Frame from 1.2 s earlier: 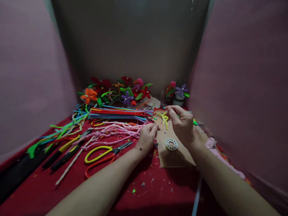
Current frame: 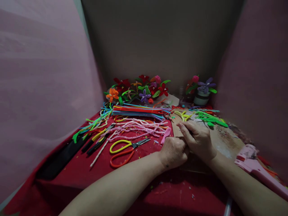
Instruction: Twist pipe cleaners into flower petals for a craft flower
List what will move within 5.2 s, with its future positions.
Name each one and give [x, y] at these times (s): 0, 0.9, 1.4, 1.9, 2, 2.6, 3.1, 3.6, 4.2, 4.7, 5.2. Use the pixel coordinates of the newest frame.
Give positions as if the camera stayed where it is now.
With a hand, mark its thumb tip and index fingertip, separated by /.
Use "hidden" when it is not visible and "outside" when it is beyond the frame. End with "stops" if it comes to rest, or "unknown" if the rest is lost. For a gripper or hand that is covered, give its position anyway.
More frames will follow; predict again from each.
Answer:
left hand: [187, 148]/[189, 149] [186, 148]/[189, 148] [186, 145]/[189, 148] [185, 145]/[189, 147] [185, 145]/[189, 147] [185, 144]/[188, 147] [186, 144]/[189, 147] [185, 144]/[188, 148] [186, 144]/[189, 147] [189, 146]/[193, 149] [192, 145]/[192, 148]
right hand: [180, 126]/[178, 129] [180, 126]/[177, 130] [180, 126]/[177, 130] [179, 126]/[177, 131] [179, 126]/[176, 130] [179, 126]/[176, 131] [178, 126]/[175, 129] [178, 126]/[175, 129] [177, 126]/[176, 132] [180, 120]/[181, 128] [223, 97]/[220, 99]

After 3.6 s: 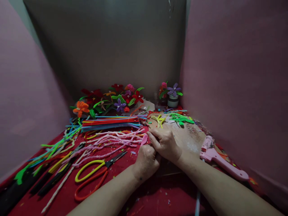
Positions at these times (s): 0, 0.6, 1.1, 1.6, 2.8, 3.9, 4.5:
green pipe cleaner leaves: [182, 119] [182, 119] [182, 119] [182, 119] [181, 109] [156, 135] [153, 134]
left hand: [159, 150]/[163, 153] [160, 150]/[163, 152] [162, 151]/[166, 154] [165, 149]/[166, 153] [165, 149]/[165, 154] [149, 130]/[149, 131] [151, 129]/[151, 130]
right hand: [149, 134]/[147, 138] [148, 134]/[149, 140] [150, 128]/[152, 136] [182, 101]/[180, 103] [178, 108]/[178, 106] [155, 134]/[156, 131] [152, 136]/[153, 132]

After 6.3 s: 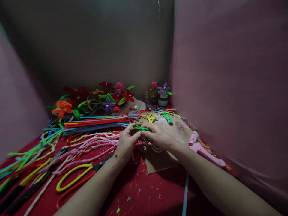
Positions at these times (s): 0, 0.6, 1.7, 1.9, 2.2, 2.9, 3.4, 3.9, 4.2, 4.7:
green pipe cleaner leaves: [142, 128] [167, 116] [166, 118] stops
bundle of straight multicolored pipe cleaners: [99, 124] [99, 124] [99, 124] [99, 124] [99, 124] [99, 124] [99, 124] [99, 124] [99, 124] [107, 124]
left hand: [145, 131]/[143, 126] [146, 136]/[146, 133] [147, 140]/[150, 144] [145, 140]/[146, 145] [147, 141]/[146, 144] [149, 140]/[150, 145] [135, 155]/[138, 160] [117, 167]/[118, 171] [111, 166]/[114, 164] [112, 126]/[115, 119]
right hand: [142, 133]/[139, 134] [163, 106]/[164, 107] [148, 129]/[143, 128] [144, 133]/[141, 133] [143, 135]/[141, 136] [145, 129]/[139, 129] [169, 109]/[166, 109] [135, 128]/[135, 131] [138, 130]/[138, 131] [131, 123]/[131, 122]

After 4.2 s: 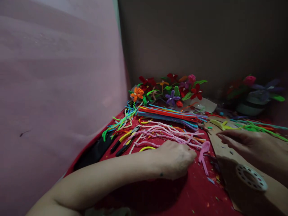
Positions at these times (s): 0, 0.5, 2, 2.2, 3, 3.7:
pale pink wavy pipe cleaners: [167, 130] [167, 130] [167, 130] [167, 130] [174, 128] [173, 119]
bundle of straight multicolored pipe cleaners: [168, 116] [176, 115] [177, 116] [184, 118] [178, 117] [178, 117]
left hand: [186, 163]/[187, 162] [179, 119]/[183, 112] [168, 103]/[168, 101] [171, 120]/[174, 121] [162, 123]/[162, 124] [156, 113]/[156, 114]
right hand: [222, 136]/[217, 137] [198, 122]/[196, 121] [196, 119]/[194, 119] [197, 122]/[193, 123] [191, 133]/[189, 134] [190, 134]/[192, 133]

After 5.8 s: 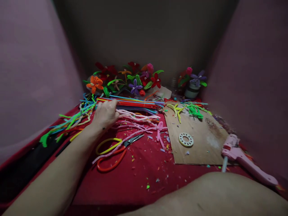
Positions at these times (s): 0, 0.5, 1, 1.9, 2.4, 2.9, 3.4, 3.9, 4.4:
pale pink wavy pipe cleaners: [134, 116] [137, 117] [137, 117] [128, 118] [128, 118] [128, 116] [128, 115] [130, 113] [132, 113]
pink wavy pipe cleaners: [137, 129] [137, 129] [137, 129] [128, 126] [127, 125] [128, 119] [129, 112] [133, 110] [136, 126]
left hand: [117, 110]/[117, 105] [122, 117]/[124, 119] [121, 117]/[122, 120] [119, 123]/[114, 125] [117, 125]/[117, 126] [118, 124]/[115, 122] [110, 121]/[109, 122] [118, 115]/[121, 107] [121, 133]/[116, 135]

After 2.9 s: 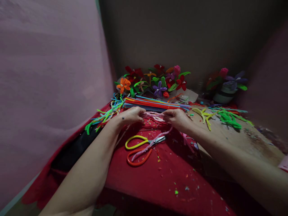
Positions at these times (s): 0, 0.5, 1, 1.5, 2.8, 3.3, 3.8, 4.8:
pale pink wavy pipe cleaners: [154, 116] [154, 115] [156, 113] [157, 114] [160, 119] stops
pink wavy pipe cleaners: [155, 119] [156, 112] [159, 111] [162, 127] [162, 140] stops
left hand: [145, 122]/[142, 120] [138, 118]/[137, 119] [145, 113]/[147, 106] [149, 132]/[145, 133] [143, 119]/[142, 121] [142, 108]/[141, 106] [143, 109]/[143, 105] [147, 109]/[148, 104]
right hand: [163, 117]/[160, 118] [167, 117]/[167, 117] [167, 119]/[166, 119] [170, 121]/[165, 114] [166, 105]/[166, 106] [167, 102]/[167, 105] [165, 104]/[165, 107] [175, 109]/[172, 110]

